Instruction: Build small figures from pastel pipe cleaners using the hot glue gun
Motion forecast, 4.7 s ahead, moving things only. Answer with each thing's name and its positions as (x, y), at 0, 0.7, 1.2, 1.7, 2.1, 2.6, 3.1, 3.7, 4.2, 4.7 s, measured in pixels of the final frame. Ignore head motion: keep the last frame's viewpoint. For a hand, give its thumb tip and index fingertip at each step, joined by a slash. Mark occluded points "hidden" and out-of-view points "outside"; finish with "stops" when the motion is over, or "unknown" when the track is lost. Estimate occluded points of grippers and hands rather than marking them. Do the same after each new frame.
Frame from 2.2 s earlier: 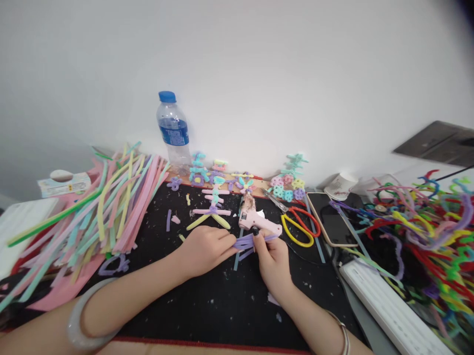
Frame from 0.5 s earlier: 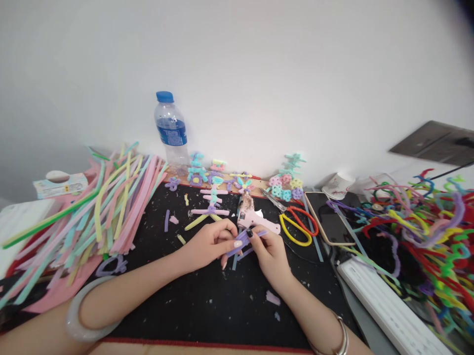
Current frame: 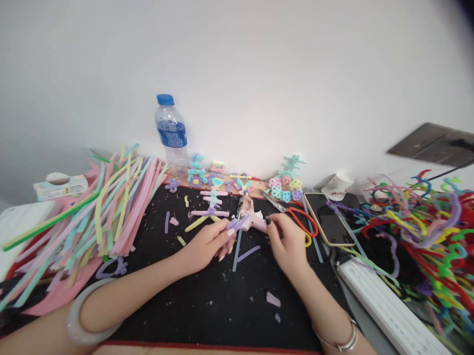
short purple pipe cleaner pieces: (236, 224) (217, 202) (216, 200) (218, 214) (221, 219) (221, 219) (227, 225) (222, 229) (227, 242) (220, 220)
scissors with red and yellow handles: (291, 216) (299, 210) (300, 216) (281, 231) (280, 235) (283, 237) (273, 249) (303, 218) stops
small pink and mint pipe cleaner figure: hidden (272, 197) (277, 200) (243, 209) (245, 220) (246, 221) (243, 231) (244, 238) (252, 238) (271, 176)
left hand: (235, 229)/(231, 244) (220, 207)/(222, 218) (219, 206)/(218, 218) (223, 213)/(226, 218) (226, 218)/(225, 225) (225, 218)/(225, 222) (230, 224)/(236, 233) (228, 226)/(233, 238) (232, 237)/(228, 260) (225, 216)/(227, 225)
right hand: (271, 223)/(266, 224) (293, 216)/(303, 224) (293, 216)/(303, 221) (272, 241)/(277, 238) (271, 247)/(278, 242) (275, 250)/(275, 245) (260, 257)/(268, 258) (298, 222)/(304, 216) (259, 251)/(252, 228) (276, 175)/(274, 176)

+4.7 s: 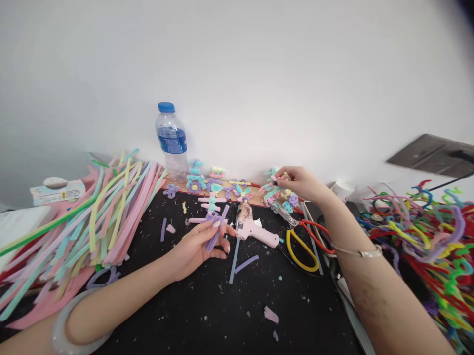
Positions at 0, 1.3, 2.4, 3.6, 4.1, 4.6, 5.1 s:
short purple pipe cleaner pieces: (217, 229) (217, 229) (220, 220) (221, 218) (226, 228) (226, 231) (223, 233)
scissors with red and yellow handles: (300, 234) (300, 234) (307, 229) (264, 250) (260, 257) (260, 259) (276, 250)
small pink and mint pipe cleaner figure: (270, 184) (260, 192) stops
pastel pipe cleaner flower bouquet: (281, 195) (288, 186) (291, 191) stops
left hand: (222, 225)/(224, 234) (223, 224)/(224, 236) (223, 224)/(227, 230) (224, 222)/(226, 233) (228, 232)/(226, 249) (229, 236)/(225, 253) (229, 236)/(225, 255)
right hand: (275, 183)/(273, 184) (297, 190)/(296, 188) (319, 236)/(319, 235) (268, 259)/(270, 255) (265, 270)/(268, 267) (266, 272)/(272, 272) (273, 252)/(286, 261)

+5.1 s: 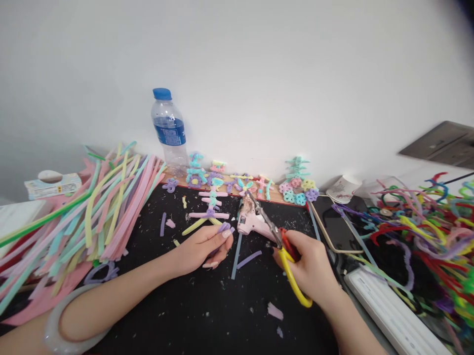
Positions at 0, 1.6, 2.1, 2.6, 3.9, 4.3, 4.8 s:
short purple pipe cleaner pieces: (224, 228) (223, 217) (223, 218) (227, 222) (232, 226) (234, 229) (228, 217)
scissors with red and yellow handles: (282, 247) hidden (270, 274) (270, 266) (268, 264) (267, 262) (313, 227)
left hand: (230, 230)/(227, 250) (227, 223)/(217, 229) (228, 225)/(215, 235) (229, 229)/(232, 233) (220, 232)/(230, 227) (223, 234)/(232, 231) (225, 227)/(230, 237)

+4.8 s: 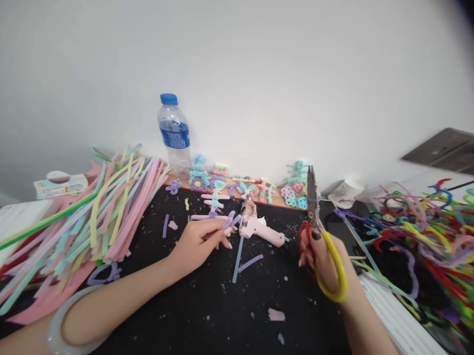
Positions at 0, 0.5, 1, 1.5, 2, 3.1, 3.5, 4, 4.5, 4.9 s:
short purple pipe cleaner pieces: (230, 220) (237, 237) (247, 251) (241, 247) (249, 242) (246, 251) (247, 253) (243, 254) (238, 252) (235, 259)
scissors with red and yellow handles: (315, 232) (298, 222) (302, 227) stops
left hand: (227, 230)/(232, 240) (238, 240)/(238, 255) (244, 253)/(246, 266) (244, 248)/(240, 248) (243, 252)/(235, 254) (243, 269)/(242, 266) (244, 265)/(243, 257) (245, 268)/(245, 254) (244, 262)/(243, 253) (246, 259)/(239, 243)
right hand: (306, 230)/(305, 250) (303, 225)/(304, 217) (258, 248)/(256, 248) (255, 254)/(255, 249) (260, 251)/(257, 257) (247, 260)/(249, 255) (248, 262)/(244, 259) (244, 269)/(242, 263) (246, 269)/(236, 262) (246, 267)/(238, 270)

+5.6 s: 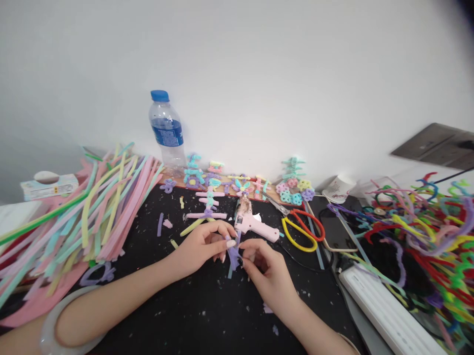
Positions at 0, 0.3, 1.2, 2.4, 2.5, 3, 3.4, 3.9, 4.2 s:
short purple pipe cleaner pieces: (233, 253) (231, 249) (237, 247) (241, 245) (241, 245) (241, 245) (240, 244) (245, 249) (245, 248)
left hand: (235, 241)/(227, 243) (232, 232)/(225, 238) (229, 229)/(225, 234) (228, 235)/(220, 241) (227, 234)/(220, 242) (224, 233)/(219, 242) (230, 242)/(228, 248) (231, 246)/(235, 256) (230, 243)/(230, 256)
right hand: (244, 259)/(239, 251) (243, 261)/(240, 258) (245, 254)/(242, 253) (255, 240)/(261, 250) (256, 240)/(261, 250) (257, 239)/(262, 250) (257, 241)/(263, 249) (257, 245)/(259, 252) (260, 243)/(261, 251)

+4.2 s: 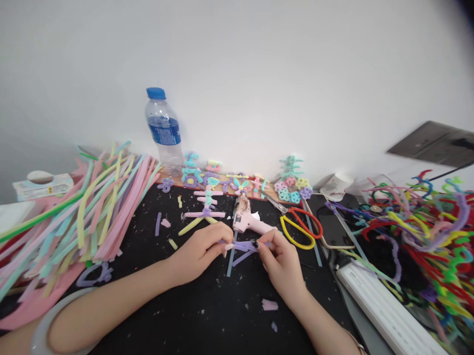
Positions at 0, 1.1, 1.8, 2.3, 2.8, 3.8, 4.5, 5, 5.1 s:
short purple pipe cleaner pieces: (244, 247) (240, 257) (245, 252) (246, 244) (244, 241) (247, 260) (249, 270) (245, 271) (245, 269)
left hand: (228, 241)/(228, 255) (233, 259)/(246, 257) (233, 253)/(235, 260) (230, 244)/(231, 257) (229, 241)/(227, 255) (233, 252)/(231, 267) (233, 258)/(229, 275) (233, 263)/(229, 279) (233, 262)/(231, 278)
right hand: (258, 241)/(260, 249) (246, 252)/(250, 261) (255, 246)/(260, 255) (257, 241)/(265, 235) (251, 251)/(249, 248) (253, 251)/(238, 249) (239, 261)/(238, 267) (235, 267)/(242, 273) (236, 263)/(241, 272)

